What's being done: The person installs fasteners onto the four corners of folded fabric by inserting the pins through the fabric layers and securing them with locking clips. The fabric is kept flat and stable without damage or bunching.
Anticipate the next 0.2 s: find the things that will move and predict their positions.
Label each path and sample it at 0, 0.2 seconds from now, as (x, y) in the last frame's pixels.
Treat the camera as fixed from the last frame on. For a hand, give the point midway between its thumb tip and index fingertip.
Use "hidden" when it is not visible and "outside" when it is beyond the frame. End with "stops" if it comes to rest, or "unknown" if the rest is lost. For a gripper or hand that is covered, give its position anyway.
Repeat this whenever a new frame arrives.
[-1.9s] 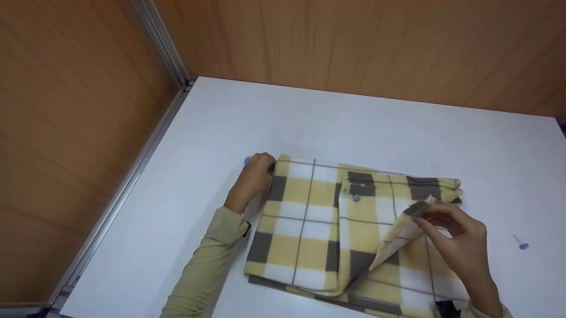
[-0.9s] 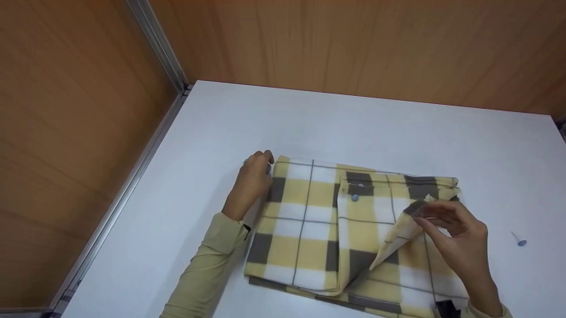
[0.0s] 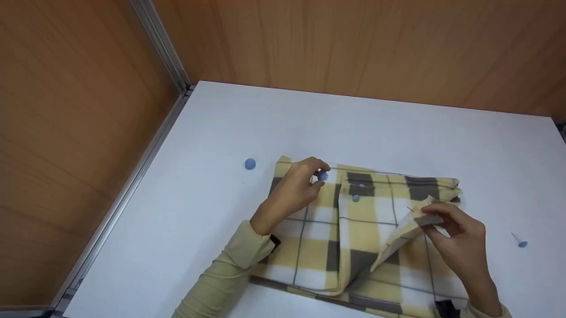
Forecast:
round blue locking clip: (322, 176) (337, 179)
left hand: (323, 176) (339, 181)

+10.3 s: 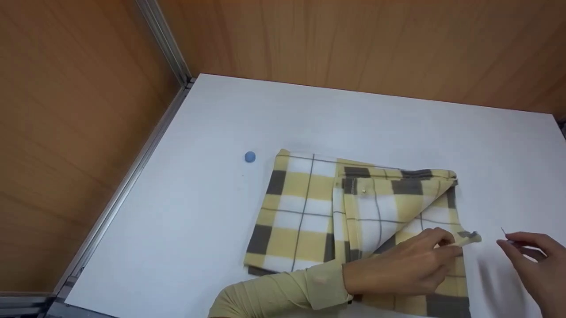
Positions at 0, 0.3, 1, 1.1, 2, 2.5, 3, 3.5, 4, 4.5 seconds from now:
blue-headed pin: (508, 239) (500, 236) (469, 226) (461, 226) (433, 217) (426, 219) (424, 216) hidden hidden hidden
left hand: (452, 260) (449, 251) (430, 216) (429, 213) (417, 205) (417, 206) (416, 211) (413, 215) (413, 221) (411, 222)
right hand: (502, 238) (493, 235) (462, 228) (454, 226) (428, 219) (423, 221) (422, 212) (421, 214) (419, 212) (427, 214)

